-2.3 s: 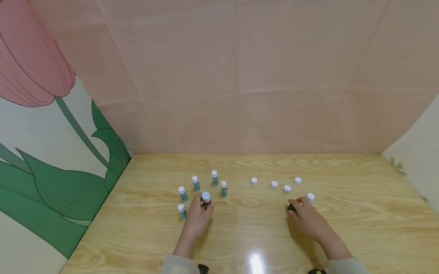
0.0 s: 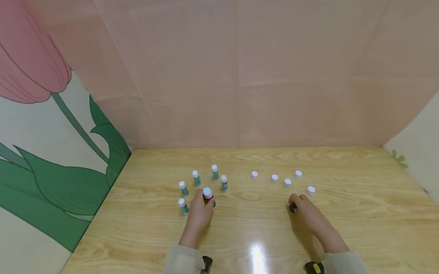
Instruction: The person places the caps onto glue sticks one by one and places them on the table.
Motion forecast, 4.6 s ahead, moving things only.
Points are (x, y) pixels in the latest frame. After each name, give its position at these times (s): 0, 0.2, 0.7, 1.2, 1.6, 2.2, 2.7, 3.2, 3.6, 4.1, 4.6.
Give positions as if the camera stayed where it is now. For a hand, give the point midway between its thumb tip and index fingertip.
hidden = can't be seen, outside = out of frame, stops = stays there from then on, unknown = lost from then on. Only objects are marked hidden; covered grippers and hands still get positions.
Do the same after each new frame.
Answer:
large dark blue glue stick: (209, 200) (211, 200) (212, 201) (213, 203) (214, 204) (214, 206) (215, 206) (215, 205) (216, 207) (218, 208) hidden
dark blue cap: (293, 207) (293, 207) (289, 207) (287, 206) (286, 204) (282, 202) (281, 200) (277, 199) stops
left hand: (222, 196) (223, 196) (225, 195) (226, 196) (227, 197) (229, 201) (229, 202) (230, 203) (233, 205) (235, 206) unknown
right hand: (303, 206) (304, 207) (301, 207) (299, 206) (298, 204) (295, 202) (293, 200) (290, 199) stops

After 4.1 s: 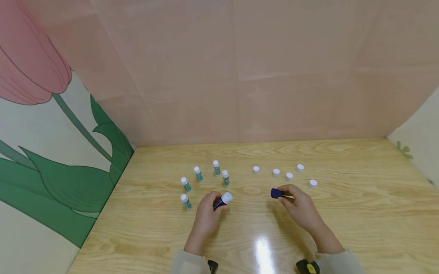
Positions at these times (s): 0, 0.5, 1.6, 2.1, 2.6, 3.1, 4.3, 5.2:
large dark blue glue stick: (219, 202) hidden (226, 205) (230, 207) (233, 207) (235, 208) (240, 211) (241, 212)
dark blue cap: (276, 193) (275, 194) (271, 197) (268, 200) (265, 201) (265, 202) (261, 207) (259, 210)
right hand: (290, 195) (288, 195) (284, 198) (281, 200) (279, 201) (279, 202) (274, 208) (273, 211)

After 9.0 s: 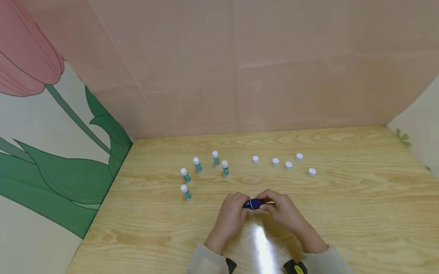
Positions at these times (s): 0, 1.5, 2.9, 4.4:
large dark blue glue stick: (246, 205) (247, 212) (248, 213) (241, 213)
left hand: (263, 206) (263, 213) (262, 213) (240, 198)
right hand: (270, 204) (278, 200) (298, 195) (310, 190)

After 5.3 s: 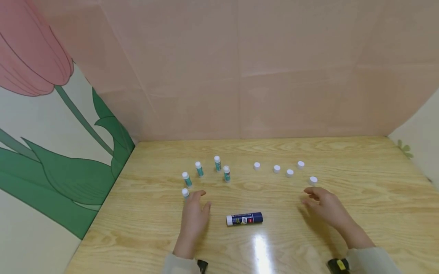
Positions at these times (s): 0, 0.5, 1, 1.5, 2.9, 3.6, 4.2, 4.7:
small white cap: (313, 180) (313, 180) (313, 180) (313, 180) (312, 181) (314, 185) (314, 189) (314, 191)
left hand: (220, 197) (212, 193) (205, 192) (203, 191) (201, 193) stops
right hand: (315, 195) (316, 193) (318, 192) (321, 189) (319, 183) (321, 186) (321, 190) (321, 192)

